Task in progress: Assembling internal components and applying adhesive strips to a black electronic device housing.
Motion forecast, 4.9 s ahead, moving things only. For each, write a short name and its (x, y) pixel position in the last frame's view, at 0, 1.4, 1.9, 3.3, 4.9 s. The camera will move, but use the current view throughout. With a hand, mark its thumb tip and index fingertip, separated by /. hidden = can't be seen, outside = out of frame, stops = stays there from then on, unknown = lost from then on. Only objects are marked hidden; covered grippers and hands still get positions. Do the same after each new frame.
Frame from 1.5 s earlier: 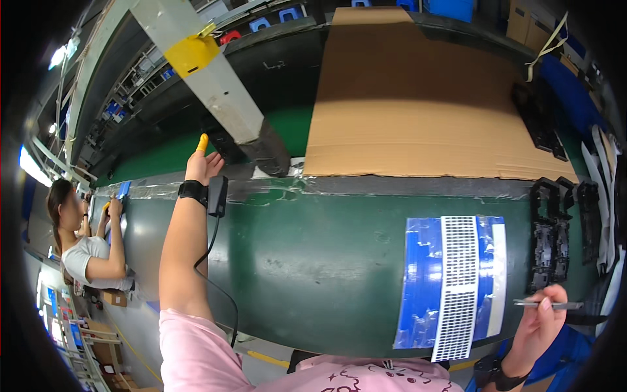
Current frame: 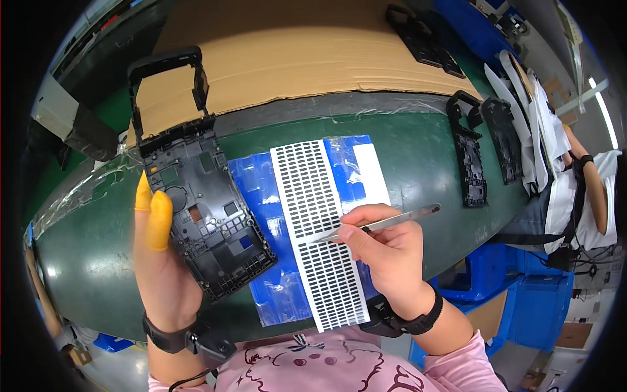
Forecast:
metal tweezers: (382, 223) (343, 277) (355, 262) (350, 256) (346, 254)
black plastic device housing: (191, 186) (228, 206) (221, 197) (261, 216) (260, 217)
left hand: (159, 197)/(166, 162) (213, 241)/(218, 190) (250, 289)/(188, 187) (232, 247)/(243, 202) (256, 271)/(235, 207)
right hand: (347, 233)/(346, 222) (308, 288)/(307, 267) (336, 268)/(334, 248) (317, 266)/(314, 240) (310, 265)/(306, 243)

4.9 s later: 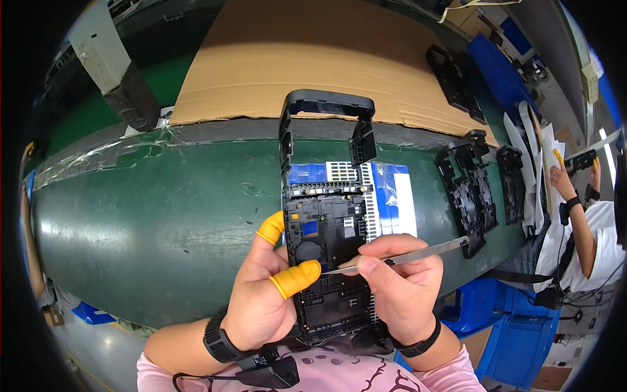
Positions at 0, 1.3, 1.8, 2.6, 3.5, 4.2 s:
metal tweezers: (397, 260) (409, 261) (470, 247) (484, 304) (426, 237) (425, 243)
black plastic device housing: (328, 220) (321, 216) (92, 132) hidden hidden hidden
black plastic device housing: (460, 201) (460, 201) (460, 201) (486, 215) (316, 176) (351, 159)
left hand: (317, 269)/(298, 208) (311, 286)/(289, 212) (68, 124)/(77, 117) (474, 214)/(451, 226) (258, 177)/(271, 167) (302, 210)/(286, 166)
right hand: (364, 267)/(364, 248) (397, 269)/(396, 248) (472, 244)/(465, 232) (482, 303)/(486, 293) (403, 240)/(402, 230) (404, 246)/(405, 235)

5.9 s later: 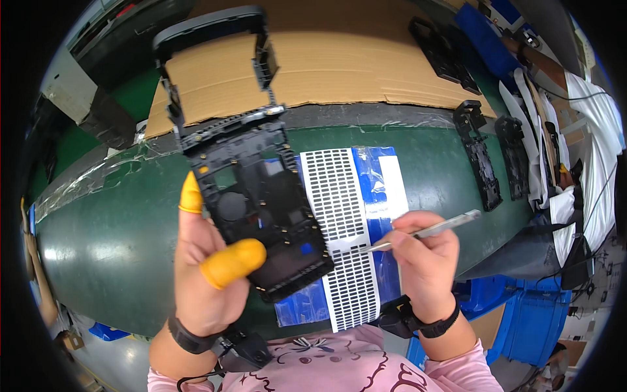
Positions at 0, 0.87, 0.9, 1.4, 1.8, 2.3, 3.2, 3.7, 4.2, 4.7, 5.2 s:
metal tweezers: (425, 232) (415, 236) (414, 239) (382, 262) (379, 256) (379, 255) (466, 228) (468, 251) (493, 307) (469, 284) (421, 229)
black plastic device housing: (245, 167) (265, 193) (273, 197) (305, 218) hidden hidden (99, 236) hidden hidden hidden hidden
black plastic device housing: (479, 157) (479, 157) (479, 157) (479, 157) (479, 157) (479, 157) (479, 157) (479, 157) (480, 152) (407, 152) (277, 204)
left hand: (261, 250)/(215, 158) (223, 210)/(251, 179) (228, 212)/(254, 180) (265, 232)/(289, 200) unknown
right hand: (397, 236)/(398, 221) (390, 241)/(387, 227) (396, 242)/(394, 227) (354, 268)/(353, 246) (351, 263)/(350, 242) (352, 261)/(349, 240) (473, 223)/(465, 209) (471, 249)/(467, 238) (489, 308)/(486, 297) (454, 285)/(448, 271) (394, 230)/(394, 220)

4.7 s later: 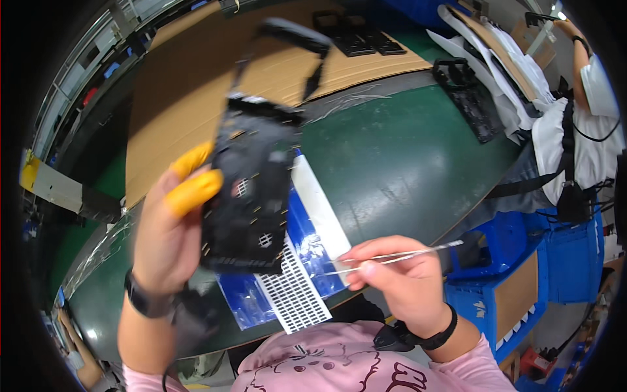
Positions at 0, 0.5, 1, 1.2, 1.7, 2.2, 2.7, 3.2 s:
metal tweezers: (392, 260) (331, 216) (325, 225) (285, 268) (277, 277) (275, 276) (277, 273) (317, 223)
black plastic device housing: (258, 157) (194, 233) (196, 235) (205, 237) (198, 236) (195, 235) (200, 232) (171, 234)
left hand: (207, 179)/(215, 148) (175, 271)/(178, 226) (187, 267)/(182, 230) (194, 263)/(198, 229) (197, 269)/(194, 229) (189, 266)/(192, 229) (230, 299)/(190, 232) (153, 254)/(158, 225)
right hand: (368, 265)/(358, 252) (303, 225)/(303, 216) (309, 234)/(307, 219) (268, 276)/(265, 256) (257, 287)/(255, 274) (256, 286)/(253, 271) (256, 286)/(253, 272) (300, 229)/(298, 216)

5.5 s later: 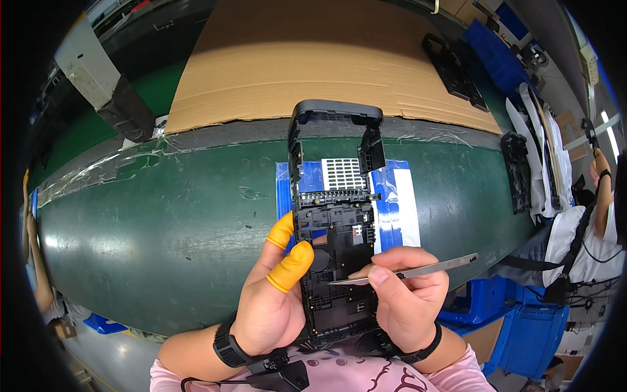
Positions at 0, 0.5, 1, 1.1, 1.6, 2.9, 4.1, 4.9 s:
metal tweezers: (405, 273) (405, 272) (496, 259) (505, 265) (483, 274) (511, 245) (485, 254) (427, 225)
black plastic device housing: hidden (338, 227) (211, 261) (141, 262) hidden hidden hidden hidden
black plastic device housing: (447, 68) (447, 68) (447, 68) (447, 68) (447, 68) (416, 89) (328, 169) (338, 177)
right hand: (374, 275)/(377, 257) (374, 273)/(377, 257) (498, 251)/(497, 238) (508, 259)/(504, 247) (480, 267)/(481, 258) (498, 238)/(498, 235) (490, 235)/(458, 249) (407, 225)/(409, 217)

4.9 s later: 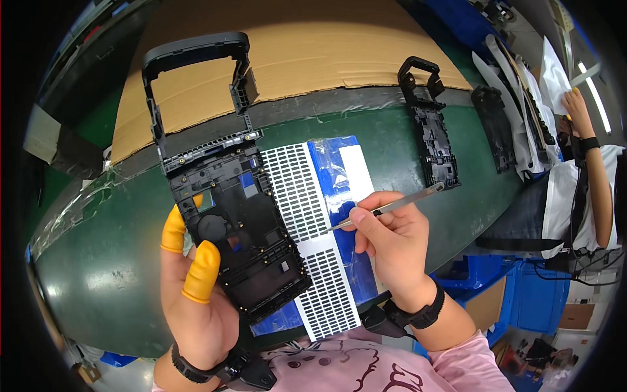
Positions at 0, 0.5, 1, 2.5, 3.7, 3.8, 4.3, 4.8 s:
metal tweezers: (385, 209) (387, 209) (366, 275) (379, 205) (357, 267) (357, 266) (355, 265) (401, 229)
black plastic device housing: (223, 191) (218, 201) (237, 224) (102, 203) (238, 234) (237, 233) (230, 233) (231, 236)
left hand: (206, 246)/(190, 201) (207, 245)/(195, 198) (240, 267)/(239, 215) (93, 260)/(102, 214) (229, 262)/(234, 214) (230, 261)/(235, 214) (228, 266)/(234, 216) (253, 282)/(235, 218)
right hand: (360, 212)/(362, 202) (362, 211)/(363, 202) (328, 289)/(329, 263) (351, 210)/(353, 196) (320, 277)/(327, 248) (317, 275)/(325, 247) (317, 276)/(322, 249) (394, 221)/(399, 195)

